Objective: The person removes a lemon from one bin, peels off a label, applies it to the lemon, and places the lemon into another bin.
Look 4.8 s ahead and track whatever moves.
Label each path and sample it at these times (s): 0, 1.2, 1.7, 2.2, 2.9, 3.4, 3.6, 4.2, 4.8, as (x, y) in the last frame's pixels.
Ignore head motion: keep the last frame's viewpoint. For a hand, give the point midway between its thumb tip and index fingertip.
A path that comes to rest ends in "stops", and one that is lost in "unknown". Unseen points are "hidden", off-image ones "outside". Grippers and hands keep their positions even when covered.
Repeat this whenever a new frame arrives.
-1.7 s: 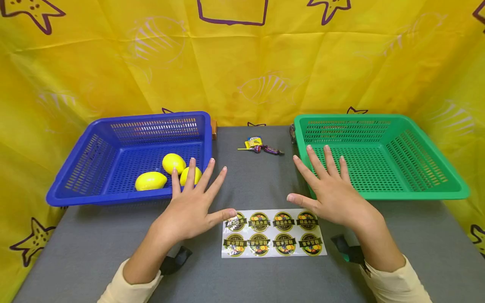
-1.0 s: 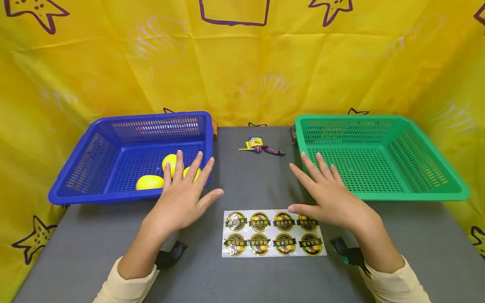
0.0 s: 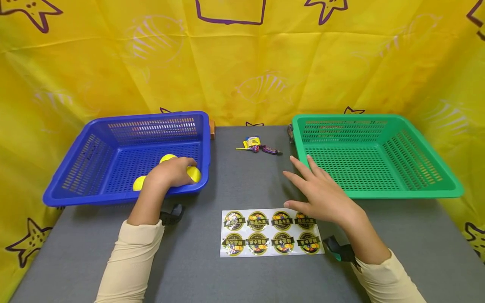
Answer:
yellow lemon: (190, 174) (234, 171) (243, 180) (237, 181) (235, 180) (235, 181) (235, 181) (239, 185) (243, 189)
round black and gold sticker: (234, 221) (234, 221) (234, 221) (234, 221) (234, 224) (242, 202) (244, 189) stops
left hand: (191, 174) (236, 169) (245, 177) (239, 178) (237, 178) (236, 179) (236, 180) (243, 184) (245, 181)
right hand: (283, 189) (283, 189) (275, 187) (236, 218) (234, 221) (244, 202) (247, 190) (249, 183) (248, 183)

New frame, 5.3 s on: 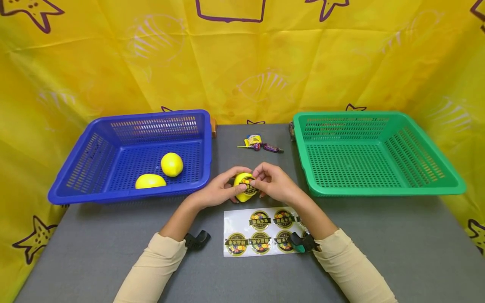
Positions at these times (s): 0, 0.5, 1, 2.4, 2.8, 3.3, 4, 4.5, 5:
yellow lemon: (244, 187) (245, 187) (244, 186) (317, 126) (314, 146) stops
round black and gold sticker: (249, 186) (247, 185) (246, 182) (320, 120) (311, 140) stops
left hand: (246, 179) (244, 177) (240, 174) (164, 153) (166, 163) (169, 165) (173, 168) stops
right hand: (249, 182) (250, 183) (248, 185) (310, 126) (307, 143) (307, 143) (308, 142) (308, 137) (290, 169)

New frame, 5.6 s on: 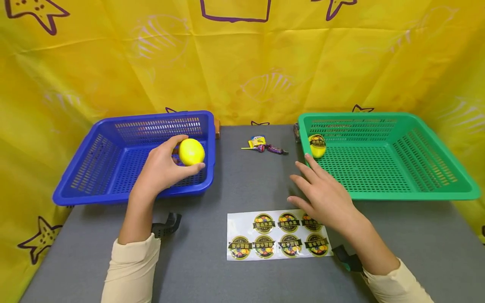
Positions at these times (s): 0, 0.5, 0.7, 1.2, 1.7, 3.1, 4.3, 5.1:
yellow lemon: (192, 152) (255, 178) (260, 188) (262, 191) (266, 188) (266, 188) (264, 192) (264, 194)
round black and gold sticker: (264, 223) (264, 223) (264, 223) (264, 223) (264, 223) (264, 225) (267, 189) (266, 190)
left hand: (192, 151) (256, 179) (263, 187) (264, 192) (257, 192) (247, 203) (267, 194) (266, 188)
right hand: (289, 190) (290, 191) (290, 191) (290, 192) (268, 222) (264, 226) (269, 186) (268, 184)

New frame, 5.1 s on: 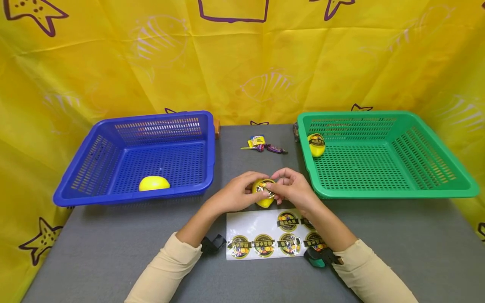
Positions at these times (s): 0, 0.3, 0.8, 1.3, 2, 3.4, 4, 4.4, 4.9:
yellow lemon: (264, 194) (263, 194) (263, 193) (263, 194) (261, 194) (308, 156) (348, 138) (343, 144) (335, 145)
round black and gold sticker: (265, 189) (267, 190) (267, 189) (264, 189) (263, 191) (313, 154) (350, 132) (344, 138) (334, 139)
left hand: (266, 188) (263, 184) (262, 184) (261, 184) (256, 186) (258, 188) (246, 183) (214, 167) (214, 167)
right hand: (267, 183) (266, 184) (267, 185) (265, 186) (267, 190) (301, 158) (343, 137) (338, 144) (331, 145)

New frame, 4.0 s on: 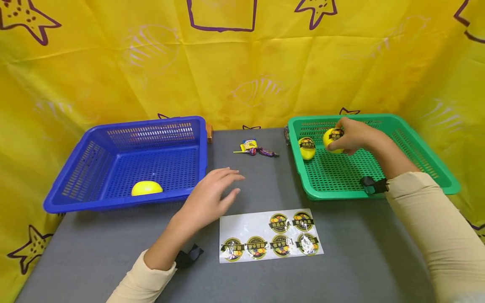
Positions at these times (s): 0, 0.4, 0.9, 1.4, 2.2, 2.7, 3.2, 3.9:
yellow lemon: (335, 141) (332, 146) (324, 147) stops
yellow lemon: (147, 189) (147, 189) (147, 189) (147, 189) (147, 189) (149, 185) (146, 170) (217, 175)
round black and gold sticker: (336, 135) (332, 140) (322, 142) (328, 140) stops
left hand: (237, 185) (206, 170) (206, 171) (206, 171) (142, 172) (155, 189) (149, 171) (220, 173)
right hand: (331, 139) (327, 146) (320, 148) (324, 142) (295, 183) stops

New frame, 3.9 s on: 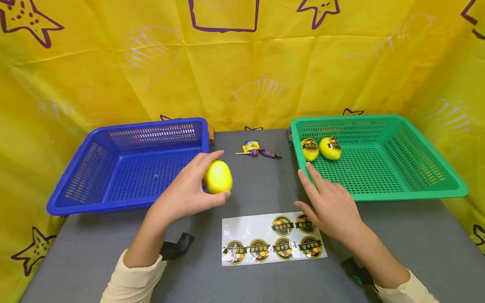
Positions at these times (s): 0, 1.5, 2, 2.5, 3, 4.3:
yellow lemon: (218, 178) (243, 189) (249, 189) stops
round black and gold sticker: (283, 226) (283, 226) (283, 226) (283, 226) (283, 226) (264, 190)
left hand: (222, 175) (244, 190) (250, 191) (251, 189) (272, 208) (259, 190)

